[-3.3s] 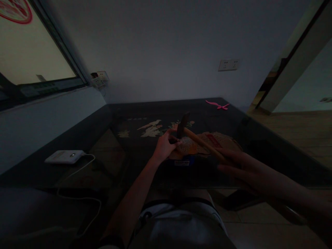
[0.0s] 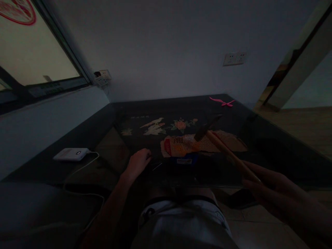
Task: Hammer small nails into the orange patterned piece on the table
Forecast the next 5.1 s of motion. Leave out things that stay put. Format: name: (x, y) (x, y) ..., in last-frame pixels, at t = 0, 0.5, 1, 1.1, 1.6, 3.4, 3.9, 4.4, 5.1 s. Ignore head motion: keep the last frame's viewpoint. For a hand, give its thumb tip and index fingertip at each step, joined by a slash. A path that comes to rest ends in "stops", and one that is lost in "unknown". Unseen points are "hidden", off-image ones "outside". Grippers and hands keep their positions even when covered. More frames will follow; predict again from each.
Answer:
wooden-handled hammer: hidden hidden (228, 151) (229, 153) (229, 152) (218, 148) (218, 149) (220, 147) (217, 150)
small metal nail: hidden (145, 143) (181, 126) (184, 131) (185, 135) hidden hidden hidden hidden
left hand: (149, 158)/(150, 157) (146, 144)/(146, 143) (179, 129)/(179, 125) (183, 132)/(184, 128) (185, 137)/(187, 135) (185, 141)/(186, 138) (185, 141)/(185, 136) (185, 140)/(182, 139) (184, 141)/(182, 139)

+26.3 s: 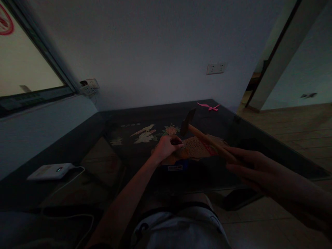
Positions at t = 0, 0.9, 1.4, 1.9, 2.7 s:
wooden-handled hammer: (217, 146) (214, 154) (216, 153) (218, 151) (222, 153)
right hand: (224, 166)/(214, 151) (222, 170)/(211, 155) (223, 171)/(212, 157) (225, 170)/(215, 154) (230, 174)/(220, 158)

